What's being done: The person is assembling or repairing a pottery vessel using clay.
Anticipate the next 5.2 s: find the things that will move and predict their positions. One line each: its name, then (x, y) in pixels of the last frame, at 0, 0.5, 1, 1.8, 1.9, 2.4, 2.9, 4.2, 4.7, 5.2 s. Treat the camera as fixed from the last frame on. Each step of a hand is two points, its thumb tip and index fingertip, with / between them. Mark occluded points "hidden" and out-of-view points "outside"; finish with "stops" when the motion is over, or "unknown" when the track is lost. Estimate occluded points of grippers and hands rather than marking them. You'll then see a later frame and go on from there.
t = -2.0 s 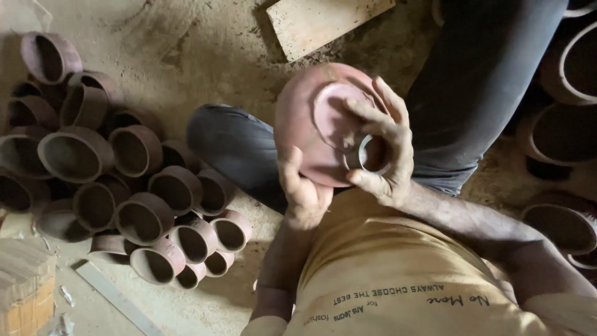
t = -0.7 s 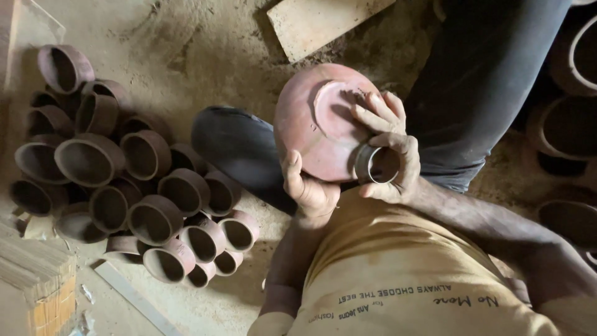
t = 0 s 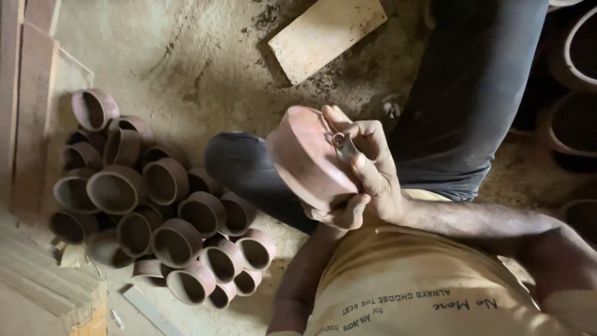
reddish clay bowl: (312, 159) (308, 160) (313, 144) (308, 160) (307, 159) (304, 147) (314, 149) (309, 160) (310, 157) (313, 151)
metal ring scraper: (348, 149) (335, 136) (352, 175) (355, 149) (358, 129) (361, 183) (351, 182) (353, 164) (351, 122) (359, 184)
left hand: (349, 171)/(341, 153) (270, 152)/(257, 128) (270, 158)/(283, 127) (301, 171)/(319, 143) (293, 165)/(307, 140) (253, 164)/(271, 139) (283, 172)/(286, 130) (319, 180)/(322, 160) (285, 171)/(296, 146) (258, 166)/(285, 135)
right hand: (354, 161)/(346, 132) (354, 134)/(342, 123) (336, 204)/(345, 153) (356, 175)/(349, 130) (369, 144)/(353, 116) (354, 217)/(373, 145) (335, 212)/(346, 157) (342, 188)/(348, 146) (341, 127)/(342, 120) (340, 208)/(353, 164)

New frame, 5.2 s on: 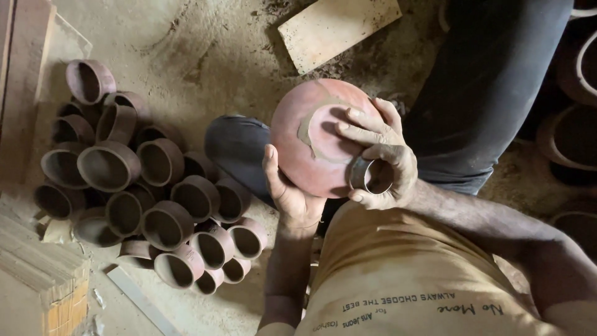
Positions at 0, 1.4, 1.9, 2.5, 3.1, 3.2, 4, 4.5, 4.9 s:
reddish clay bowl: (325, 138) (326, 141) (327, 137) (323, 135) (331, 139) (329, 138) (337, 149) (328, 142) (329, 140)
metal ring scraper: (371, 175) (348, 106) (353, 170) (328, 152) (363, 150) (333, 162) (356, 112) (384, 159) (341, 127)
left hand: (266, 149)/(294, 121) (292, 169)/(293, 138) (286, 156)/(297, 128) (284, 156)/(310, 122) (270, 149)/(300, 120) (272, 150)/(307, 119) (272, 154)/(302, 127) (269, 166)/(293, 134) (301, 174)/(304, 124)
right hand: (349, 199)/(366, 155) (347, 135)/(345, 65) (351, 190)/(349, 141) (323, 179)/(329, 122) (356, 183)/(366, 119) (338, 197)/(337, 135) (364, 142)/(355, 94) (371, 184)/(380, 135) (331, 148)/(350, 102)

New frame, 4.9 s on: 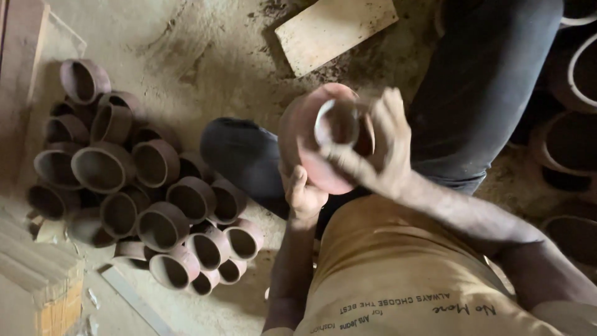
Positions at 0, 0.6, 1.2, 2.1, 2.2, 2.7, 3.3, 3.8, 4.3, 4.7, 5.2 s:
reddish clay bowl: (325, 138) (314, 135) (311, 139) (317, 138) (302, 140) (295, 139) (249, 128) (253, 127) (255, 68) (245, 81) (210, 140)
metal ring scraper: (337, 125) (336, 158) (334, 149) (341, 158) (372, 170) (368, 161) (536, 138) hidden hidden hidden hidden
left hand: (297, 173)/(300, 122) (303, 170)/(315, 144) (301, 167)/(304, 134) (291, 160)/(296, 129) (275, 152)/(297, 123) (258, 156)/(280, 123) (319, 124)/(311, 122) (314, 127)/(298, 126) (297, 93)/(294, 87) (273, 106)/(273, 103) (247, 162)/(245, 155)
right hand: (326, 146)/(346, 99) (326, 177)/(346, 128) (322, 178)/(350, 121) (349, 185)/(358, 129) (366, 187)/(371, 141) (359, 173)/(373, 138) (535, 139)/(517, 122) (448, 158)/(467, 142) (450, 157)/(455, 143) (469, 151)/(480, 133) (491, 42)/(489, 29)

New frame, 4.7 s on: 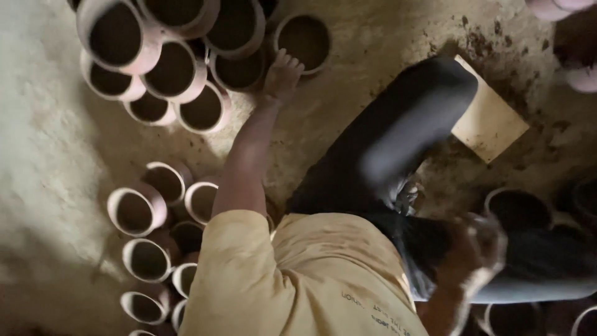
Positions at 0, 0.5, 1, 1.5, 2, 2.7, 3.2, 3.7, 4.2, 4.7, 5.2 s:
reddish clay bowl: (302, 44) (223, 79) outside stops
metal ring scraper: hidden hidden hidden (452, 58) (518, 11) outside outside (455, 0) (463, 3) (459, 8) (456, 14)
clay bowl with pale rim: hidden hidden hidden outside outside (408, 32) (419, 29) (418, 33) (419, 37) (410, 37) (412, 39)
left hand: (285, 80)/(286, 77) (223, 117)/(224, 108) (278, 10)/(279, 6) outside outside (368, 40)/(371, 34) outside/(399, 0) outside/(411, 3) (433, 7)/(405, 14) (426, 0)/(403, 3) (433, 10)/(411, 9)
right hand: (464, 226)/(478, 216) (495, 149)/(495, 138) (434, 71)/(436, 58) (438, 56)/(462, 46) (513, 7)/(516, 2) outside outside outside (456, 2)/(463, 0) (447, 8)/(457, 5) (442, 12)/(456, 4)

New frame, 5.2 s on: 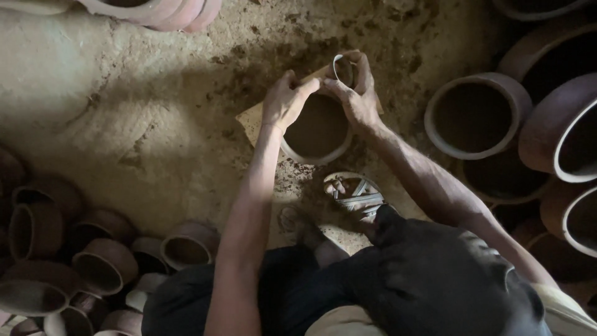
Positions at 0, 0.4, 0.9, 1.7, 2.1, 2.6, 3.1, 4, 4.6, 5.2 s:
metal ring scraper: (345, 70) (340, 65) (263, 109) (332, 96) (361, 143) (297, 88) (369, 125) (327, 80) (323, 79) (319, 77)
clay bowl with pale rim: (315, 123) (307, 117) (306, 137) (306, 130) (305, 121) (308, 127) (306, 124) (313, 129) stops
left hand: (317, 80)/(299, 78) (280, 87)/(284, 85) (272, 126)/(258, 116) (278, 120)/(262, 109) (278, 120)/(265, 110) (286, 104)/(275, 86) (271, 122)/(255, 120) (290, 109)/(291, 94) (291, 109)/(294, 91) (290, 103)/(290, 86)
right hand: (327, 82)/(339, 57) (321, 77)/(334, 55) (268, 108)/(254, 74) (323, 133)/(314, 99) (346, 148)/(362, 119) (302, 115)/(287, 85) (349, 132)/(363, 104) (323, 88)/(318, 74) (318, 86)/(311, 76) (316, 84)/(306, 76)

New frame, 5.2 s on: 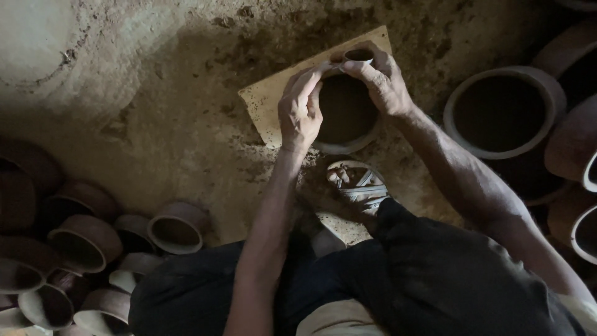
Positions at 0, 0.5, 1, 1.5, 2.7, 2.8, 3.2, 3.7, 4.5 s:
metal ring scraper: (358, 57) (353, 58) (353, 59) (392, 62) (397, 124) (393, 125) (403, 81) (403, 83) (424, 72)
clay bowl with pale rim: (341, 109) (341, 110) (340, 110) (343, 111) (341, 107) (339, 99) (332, 93) (340, 96) (337, 83)
left hand: (317, 83)/(321, 64) (316, 85)/(317, 69) (313, 85)/(313, 68) (319, 85)/(318, 69) (314, 99)/(298, 93) (310, 107)/(292, 100) (297, 99)/(273, 94) (312, 76)/(312, 58) (297, 81)/(273, 66)
right hand: (355, 65)/(341, 54) (346, 65)/(340, 53) (348, 64)/(339, 53) (382, 71)/(377, 52) (366, 136)/(397, 98) (366, 138)/(396, 104) (389, 89)/(408, 58) (385, 130)/(406, 77) (414, 75)/(427, 51)

